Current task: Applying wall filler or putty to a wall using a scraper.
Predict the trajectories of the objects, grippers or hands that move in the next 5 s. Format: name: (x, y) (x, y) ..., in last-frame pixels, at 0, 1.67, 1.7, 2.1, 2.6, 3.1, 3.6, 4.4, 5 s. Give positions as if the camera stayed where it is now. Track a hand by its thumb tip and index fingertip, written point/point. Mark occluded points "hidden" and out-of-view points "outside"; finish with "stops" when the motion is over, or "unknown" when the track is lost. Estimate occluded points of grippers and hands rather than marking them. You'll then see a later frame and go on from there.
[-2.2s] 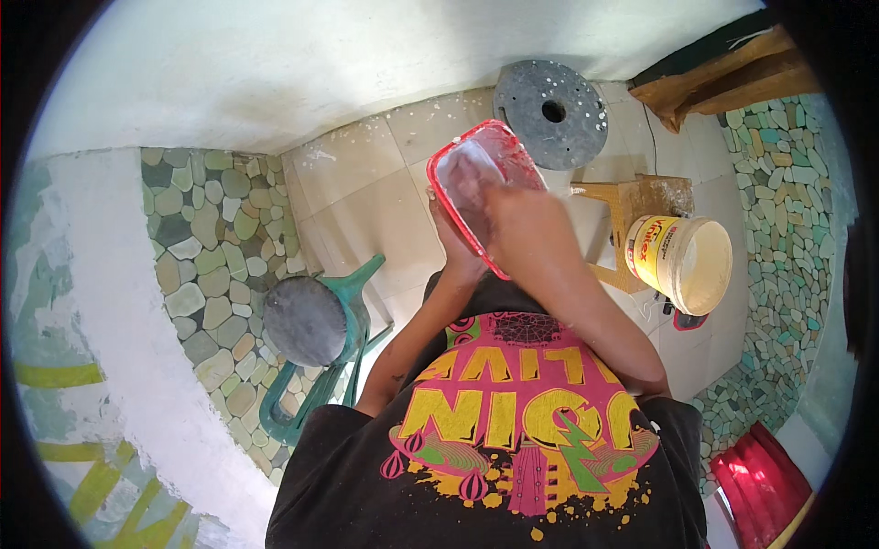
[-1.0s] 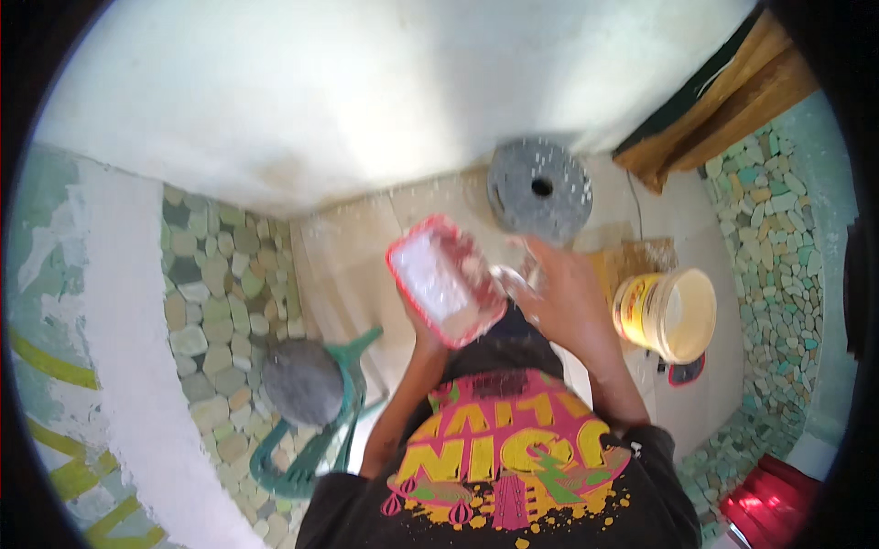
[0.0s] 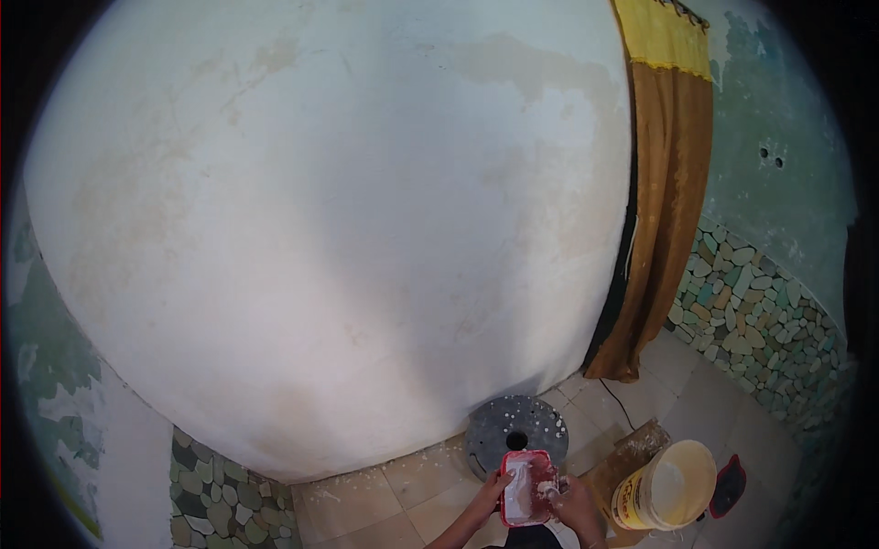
red plastic putty tub: (527, 487) (491, 453) (492, 450) (511, 396) (516, 297) (502, 244) (479, 209) (455, 218) (442, 212)
red putty scraper: (545, 486) (508, 437) (509, 432) (529, 374) (537, 260) (511, 211) (515, 166) (481, 165) (444, 82)
left hand: (509, 471)/(513, 470) (472, 441)/(479, 441) (473, 437)/(479, 437) (481, 382)/(495, 383) (481, 283)/(505, 288) (474, 232)/(496, 243) (438, 194)/(471, 208) (407, 215)/(442, 215) (392, 211)/(428, 211)
right hand: (544, 489)/(554, 487) (508, 442)/(512, 430) (509, 437)/(513, 424) (529, 378)/(529, 365) (538, 261)/(530, 252) (518, 220)/(513, 208) (521, 171)/(516, 171) (489, 174)/(480, 156) (453, 101)/(437, 77)

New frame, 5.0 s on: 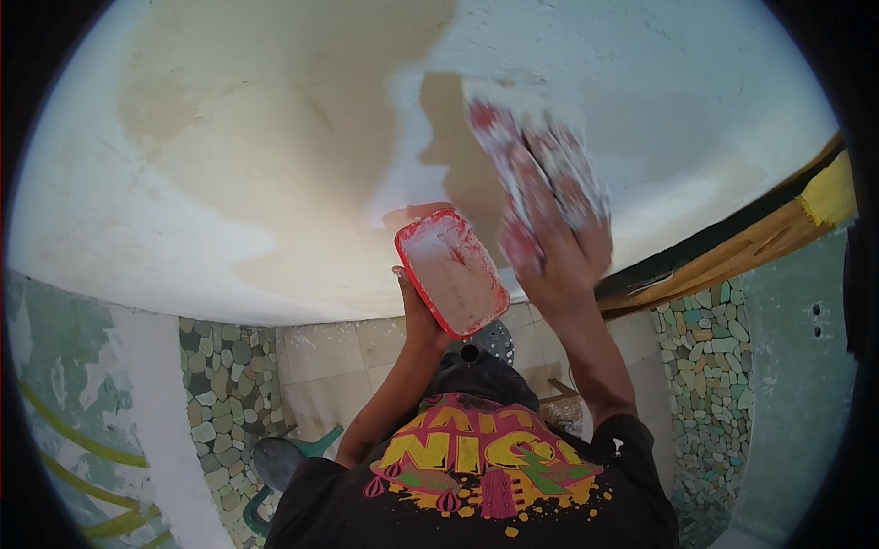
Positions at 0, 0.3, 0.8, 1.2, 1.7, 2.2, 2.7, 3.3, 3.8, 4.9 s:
red plastic putty tub: (452, 273) (449, 285) (445, 281) (442, 286) (441, 292) (441, 296) (441, 297) (442, 299) (442, 296) (435, 290)
red putty scraper: (529, 165) (508, 176) (531, 146) (515, 167) (509, 183) (532, 149) (537, 137) (479, 168) (553, 134) (497, 197)
left hand: (392, 270)/(440, 245) (395, 279)/(435, 255) (392, 275)/(433, 252) (390, 279)/(431, 255) (392, 283)/(432, 262) (393, 288)/(432, 265) unknown
right hand: (523, 211)/(518, 163) (515, 217)/(491, 172) (522, 201)/(508, 159) (517, 207)/(493, 167) (514, 229)/(496, 188) (519, 203)/(510, 156) (525, 192)/(516, 131) (500, 217)/(467, 158) (546, 144)/(569, 129) (508, 226)/(495, 183)

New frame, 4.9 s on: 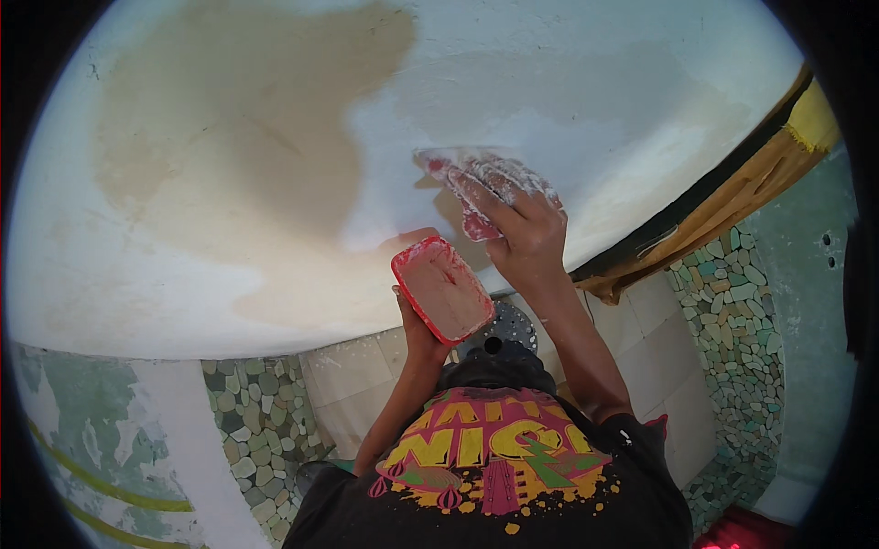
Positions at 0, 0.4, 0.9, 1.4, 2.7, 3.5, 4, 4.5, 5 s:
red putty scraper: (481, 185) (437, 163) (428, 198) (536, 171) (531, 161) (535, 122) (529, 135) (512, 161) (604, 116)
right hand: (498, 212)/(474, 171) (455, 215)/(424, 160) (437, 239)/(408, 196) (529, 208)/(520, 180) (542, 204)/(535, 152) (509, 164)/(512, 122) (511, 164)/(512, 125) (502, 183)/(498, 144) (567, 143)/(567, 92)

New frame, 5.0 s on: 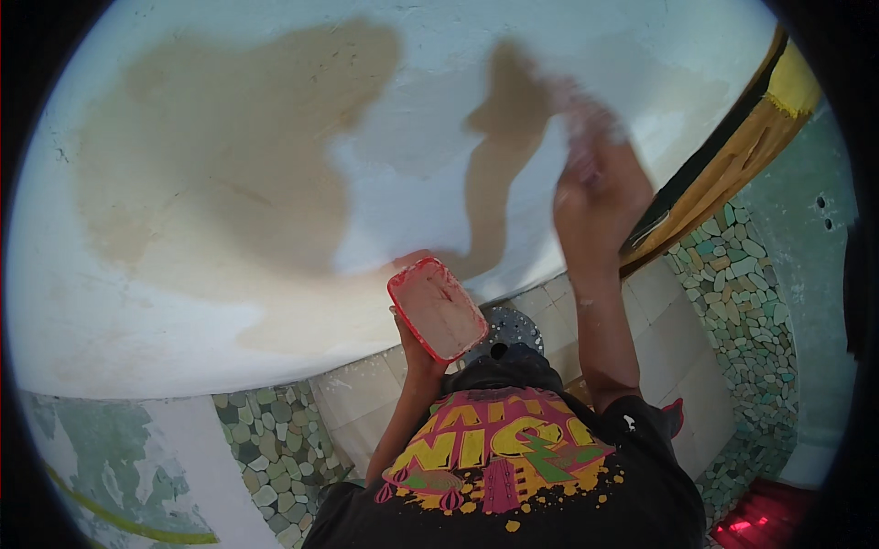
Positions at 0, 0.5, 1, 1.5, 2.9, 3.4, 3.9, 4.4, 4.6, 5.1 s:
red plastic putty tub: (438, 309) (435, 310) (437, 310) (437, 315) (441, 340) stops
red putty scraper: (577, 121) (586, 107) (566, 143) (492, 167) (509, 144) (572, 154) (511, 158) (453, 202) (418, 223) (423, 218)
left hand: (395, 306)/(425, 278) (394, 309)/(420, 281) (395, 311)/(422, 283) (397, 315)/(422, 289) (400, 339)/(427, 312) (396, 343)/(421, 316) stops
right hand: (543, 152)/(536, 101) (575, 155)/(570, 95) (554, 177)/(550, 132) (487, 205)/(473, 175) (505, 163)/(512, 147) (562, 171)/(564, 139) (514, 196)/(507, 156) (468, 230)/(448, 192) (431, 251)/(402, 218) (434, 253)/(405, 225)

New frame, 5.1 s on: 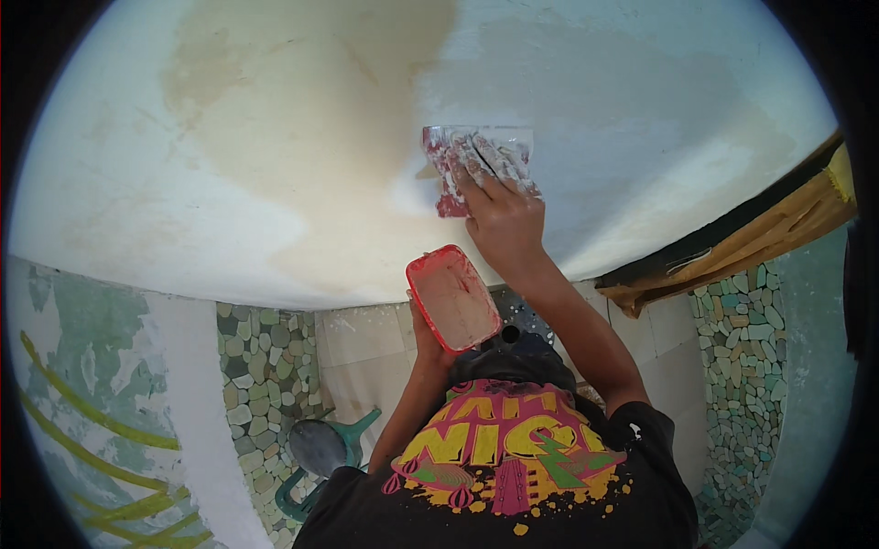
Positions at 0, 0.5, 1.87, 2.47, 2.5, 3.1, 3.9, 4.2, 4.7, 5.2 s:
red putty scraper: (475, 165) (465, 157) (503, 148) (478, 127) (467, 140) (445, 137) (451, 113) (463, 138) (465, 122) (492, 238)
right hand: (476, 201)/(456, 166) (480, 194)/(463, 150) (513, 191)/(489, 140) (488, 178)/(462, 130) (477, 189)/(450, 146) (449, 184)/(421, 147) (461, 179)/(433, 132) (479, 182)/(450, 136) (474, 180)/(445, 133) (496, 249)/(491, 231)

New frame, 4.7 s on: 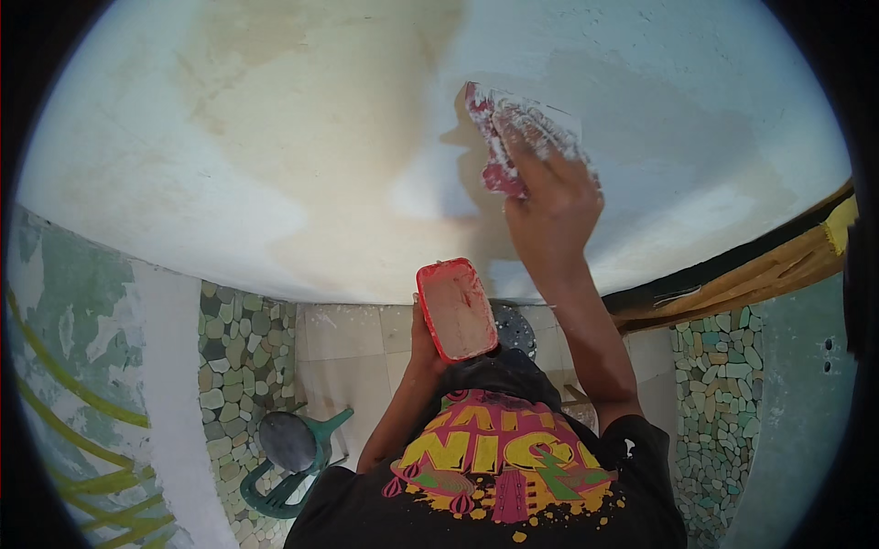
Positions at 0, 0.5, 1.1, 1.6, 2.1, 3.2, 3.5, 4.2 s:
red plastic putty tub: (456, 310) (461, 300) (501, 290) (548, 299) (610, 335) (564, 299) (573, 302) (565, 305)
red putty scraper: (519, 135) (517, 250) (527, 275) (566, 288) (640, 283) (431, 162) (503, 79) (462, 101)
left hand: (416, 293)/(454, 278) (410, 290)/(450, 267) (454, 272)/(495, 263) (521, 264)/(534, 233) (609, 309)/(642, 270) (420, 192)/(404, 161) (492, 109)/(498, 36) (462, 121)/(468, 66)
right hand: (515, 191)/(501, 141) (521, 261)/(516, 243) (566, 268)/(556, 250) (563, 263)/(531, 266) (586, 274)/(556, 260) (569, 266)/(532, 282) (581, 270)/(545, 284) (577, 273)/(550, 281)

